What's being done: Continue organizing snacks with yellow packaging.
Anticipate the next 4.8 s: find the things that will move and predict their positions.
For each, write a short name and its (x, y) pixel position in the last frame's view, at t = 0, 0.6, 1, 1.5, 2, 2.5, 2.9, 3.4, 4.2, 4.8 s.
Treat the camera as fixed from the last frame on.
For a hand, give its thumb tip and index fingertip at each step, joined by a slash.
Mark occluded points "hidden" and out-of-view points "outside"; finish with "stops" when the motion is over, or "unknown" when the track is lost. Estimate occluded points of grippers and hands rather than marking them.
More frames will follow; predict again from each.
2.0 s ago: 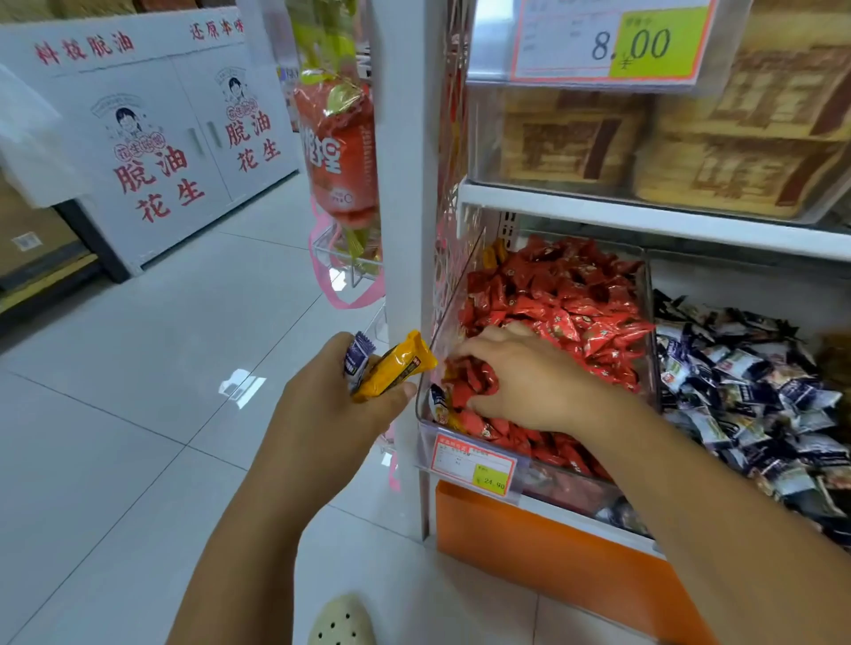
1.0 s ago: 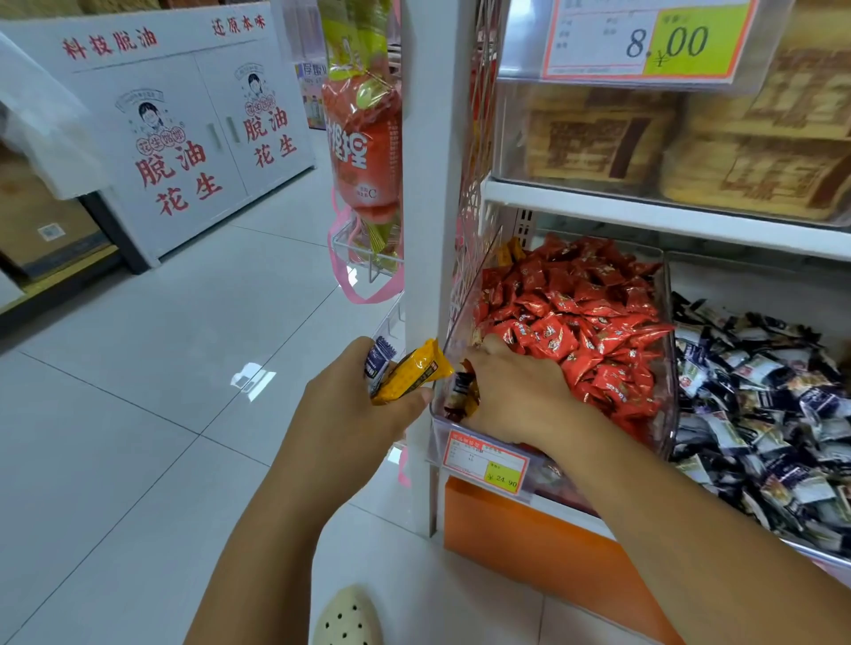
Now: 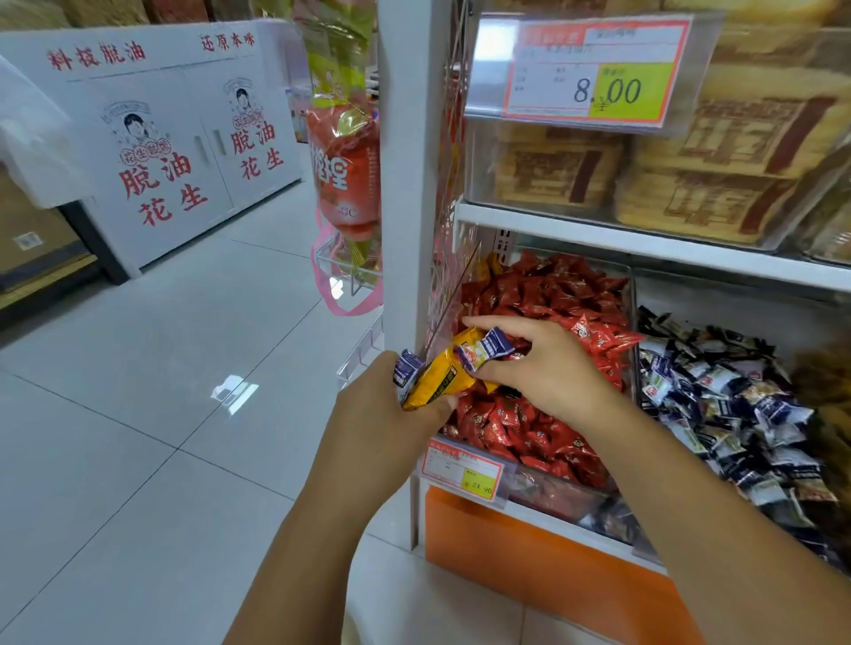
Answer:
yellow wrapped candy: (436, 379) (461, 369) (461, 365) (463, 366) (522, 366) (826, 406) hidden hidden hidden hidden
purple and white wrapped candy: (407, 371) (431, 366) (430, 361) (431, 363) (491, 361) (722, 401) (761, 412) (728, 402) (475, 385) (667, 358)
small bunch of yellow candies: (468, 344) (504, 320) (494, 323) (502, 312) (590, 376) outside hidden hidden hidden hidden
purple and white wrapped candy: (487, 348) (518, 319) (511, 326) (522, 401) (522, 401) (522, 401) (522, 401) (522, 401) (522, 404) (724, 344)
left hand: (455, 386)/(426, 386) (479, 371)/(457, 374) (481, 367)/(456, 372) (478, 366)/(454, 366) (555, 382)/(515, 362) outside/(732, 406) (837, 450)/(752, 404) (778, 423)/(747, 404) (482, 396)/(478, 391) (654, 362)/(662, 356)
right hand: (472, 370)/(459, 317) (483, 333)/(498, 298) (484, 337)/(485, 295) (473, 325)/(477, 280) (559, 327)/(537, 310) outside outside outside (535, 411)/(510, 386) (718, 346)/(710, 324)

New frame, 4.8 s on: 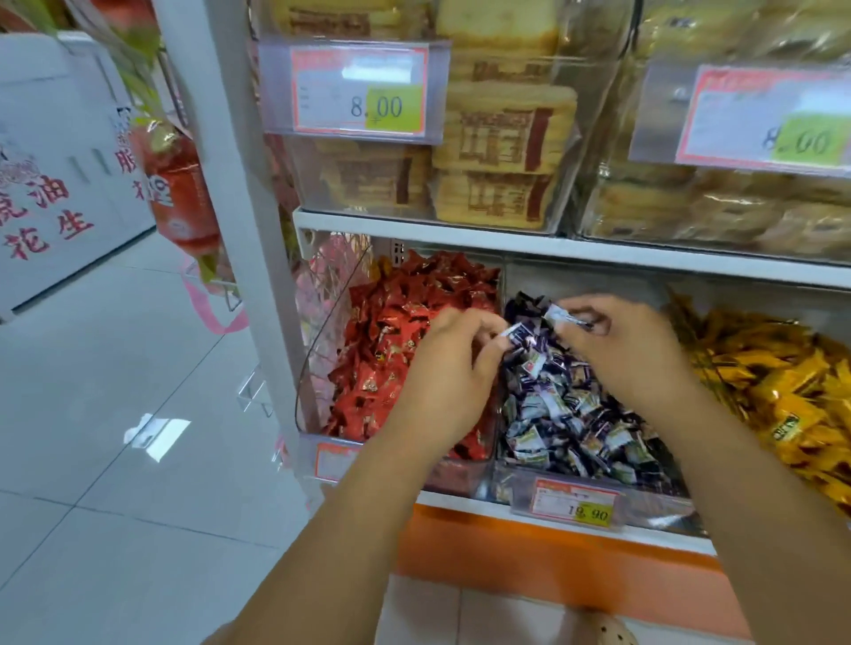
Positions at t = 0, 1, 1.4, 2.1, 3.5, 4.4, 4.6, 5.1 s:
white and purple wrapped candy: hidden hidden hidden hidden (338, 371) (294, 422) (295, 421) (315, 408)
left hand: (502, 339)/(511, 333) (332, 460)/(348, 453) (325, 439)/(349, 406) (315, 438)/(337, 414) (342, 369)/(345, 329) (296, 404)/(309, 384) (298, 400)/(309, 381) (309, 397)/(328, 370)
right hand: (558, 318)/(553, 300) (369, 403)/(354, 395) (343, 389)/(350, 386) (355, 401)/(339, 399) (376, 337)/(366, 309) (400, 421)/(373, 378) (388, 409)/(379, 378) (390, 419)/(365, 373)

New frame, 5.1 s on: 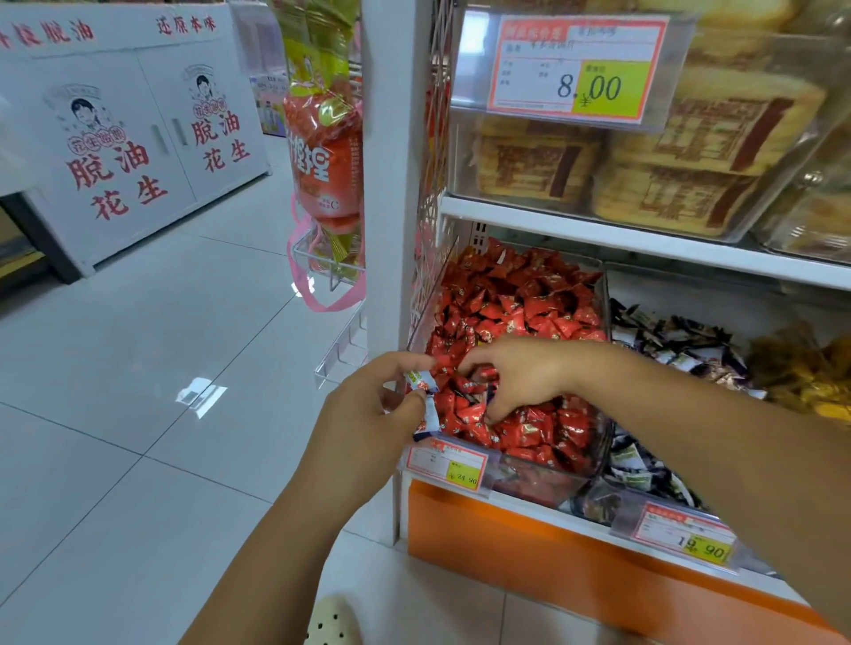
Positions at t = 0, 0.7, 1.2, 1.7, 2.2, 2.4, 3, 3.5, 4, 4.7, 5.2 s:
white and purple wrapped candy: (424, 400) (457, 383) (591, 370) (676, 363) hidden hidden hidden hidden hidden hidden hidden
purple and white wrapped candy: hidden (509, 345) (641, 350) (722, 367) hidden hidden hidden hidden hidden hidden hidden
red wrapped candy: hidden (533, 328) (688, 337) (796, 362) hidden hidden hidden hidden hidden hidden hidden
yellow wrapped candy: hidden (483, 351) (483, 351) (483, 351) (483, 351) (483, 351) (504, 333) (526, 366) (438, 411) (453, 389) (461, 345)
yellow wrapped candy: hidden hidden hidden hidden hidden hidden hidden hidden hidden (504, 323) (488, 334)
left hand: (416, 387)/(442, 363) (446, 362)/(464, 333) (587, 352)/(610, 330) (684, 360)/(706, 339) (441, 373)/(458, 347) (456, 391)/(474, 351) (467, 396)/(480, 356) (525, 363)/(535, 357) (432, 382)/(438, 390) (446, 356)/(463, 336) (501, 344)/(493, 318)
right hand: (481, 418)/(452, 367) (496, 368)/(493, 320) (625, 363)/(642, 333) (736, 361)/(737, 362) (522, 335)/(506, 297) (508, 341)/(493, 345) (498, 347)/(493, 312) (519, 385)/(520, 356) (477, 341)/(459, 336) (500, 340)/(495, 304) (494, 307)/(483, 303)

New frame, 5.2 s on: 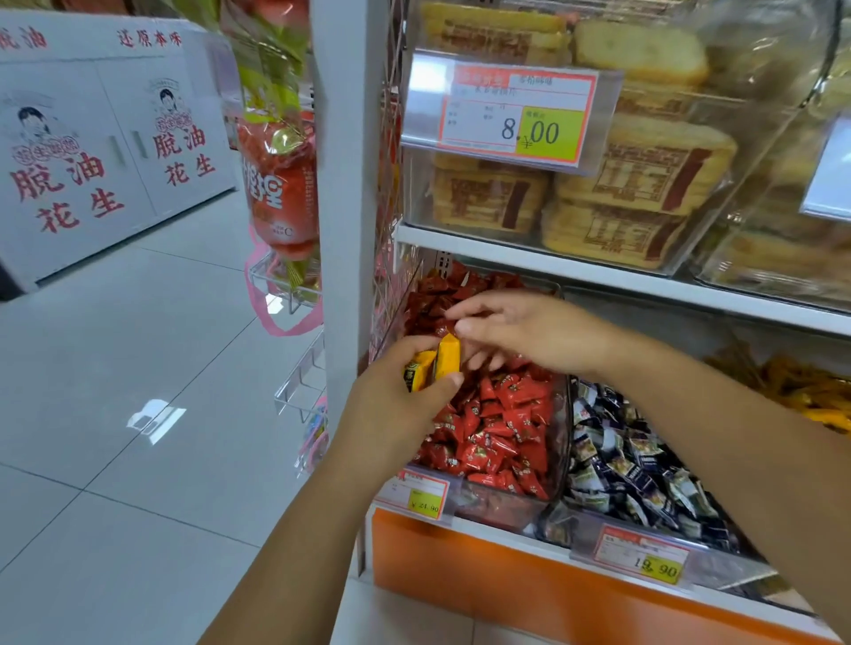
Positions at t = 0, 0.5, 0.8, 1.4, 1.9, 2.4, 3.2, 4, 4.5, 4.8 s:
yellow wrapped candy: (420, 371) (387, 392) (387, 388) (392, 390) (400, 381) (391, 394) (406, 376) (398, 385) stops
yellow wrapped candy: (448, 359) (411, 377) (410, 375) (418, 383) (413, 385) (404, 397) hidden hidden hidden hidden
yellow wrapped candy: hidden hidden (495, 378) (464, 366) (433, 377) (426, 394) (430, 371) (422, 371) stops
yellow wrapped candy: hidden hidden hidden hidden hidden hidden (465, 365) (416, 383) stops
yellow wrapped candy: hidden hidden hidden hidden hidden hidden hidden hidden (500, 362) (479, 366)
left hand: (461, 369)/(452, 343) (414, 387)/(416, 368) (410, 384)/(416, 363) (424, 397)/(427, 348) (455, 385)/(431, 353) (448, 400)/(428, 370) (461, 381)/(442, 373) (448, 392)/(436, 374) stops
right hand: (454, 332)/(444, 327) (491, 391)/(457, 364) (484, 360)/(470, 352) (452, 334)/(442, 308) (446, 307)/(432, 303) (477, 397)/(446, 352) (463, 350)/(454, 337) (493, 400)/(498, 391) (487, 364)/(472, 328) (467, 332)/(470, 322)

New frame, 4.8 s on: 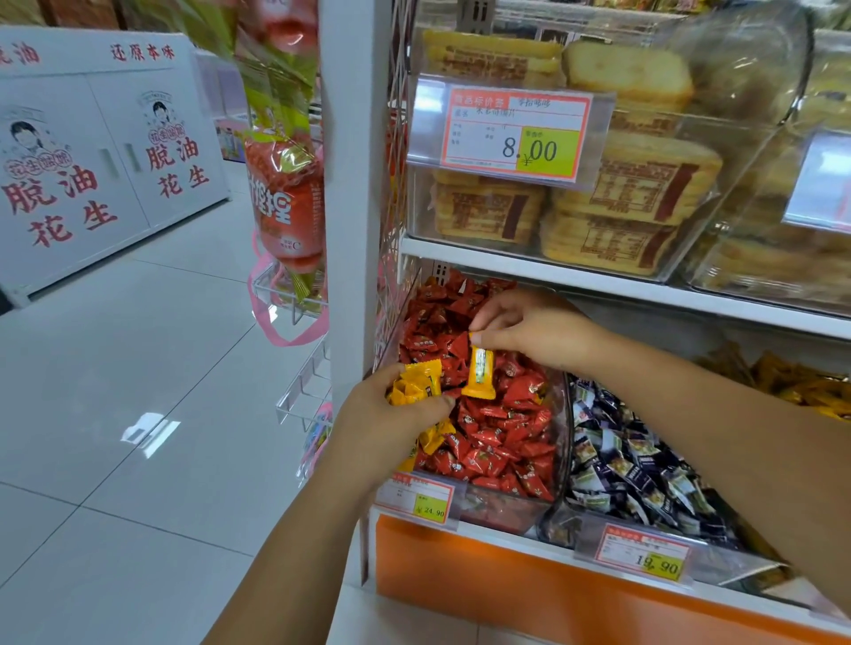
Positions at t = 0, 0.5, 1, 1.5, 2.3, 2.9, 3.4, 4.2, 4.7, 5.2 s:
yellow wrapped candy: (402, 391) (407, 383) (403, 383) (402, 386) (416, 380) (805, 428) hidden hidden hidden hidden
yellow wrapped candy: (480, 371) (444, 373) (442, 371) (439, 374) (452, 370) (844, 423) hidden hidden hidden hidden
yellow wrapped candy: hidden hidden hidden hidden (512, 336) outside hidden hidden hidden hidden
left hand: (453, 394)/(443, 380) (459, 386)/(446, 372) (450, 388)/(441, 376) (448, 388)/(438, 375) (464, 383)/(451, 368) outside/(833, 422) outside/(847, 358) (812, 390)/(776, 363) (470, 407)/(466, 359) (472, 416)/(463, 353)
right hand: (468, 339)/(470, 328) (438, 352)/(434, 342) (499, 410)/(478, 386) (483, 413)/(463, 366) (505, 333)/(507, 320) outside outside outside/(843, 382) (560, 367)/(532, 359) (521, 406)/(514, 383)

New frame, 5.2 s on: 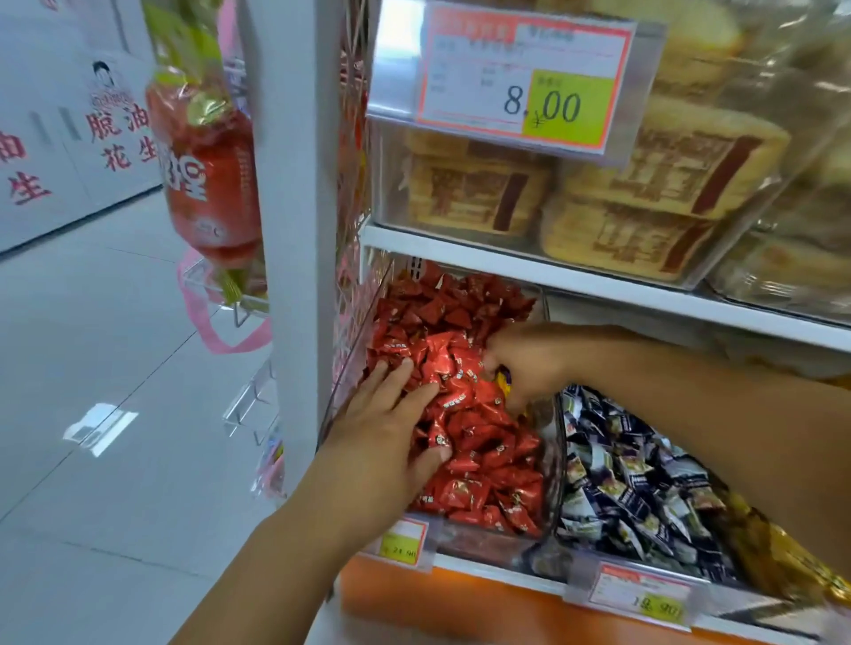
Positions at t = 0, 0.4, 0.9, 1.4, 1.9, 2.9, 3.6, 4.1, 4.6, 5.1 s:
pair of yellow wrapped candies: (504, 383) (497, 368) (502, 377) (516, 349) (471, 353) (415, 364) (415, 375) (394, 365) stops
purple and white wrapped candy: hidden hidden hidden hidden hidden hidden hidden (480, 383) (491, 418) (486, 422)
left hand: (450, 436)/(440, 361) (499, 465)/(485, 389) (478, 415)/(462, 376) (465, 408)/(452, 354) (479, 393)/(476, 344) (438, 381)/(433, 320) (446, 394)/(457, 365) (430, 380)/(433, 369) (427, 386)/(428, 375) (430, 391)/(433, 379)
right hand: (504, 419)/(497, 393) (497, 400)/(488, 382) (511, 384)/(481, 378) (497, 364)/(495, 362) (463, 353)/(468, 351) (519, 412)/(471, 383) (507, 423)/(469, 394) (445, 366)/(467, 379) (461, 374)/(464, 370) (478, 427)/(479, 416)

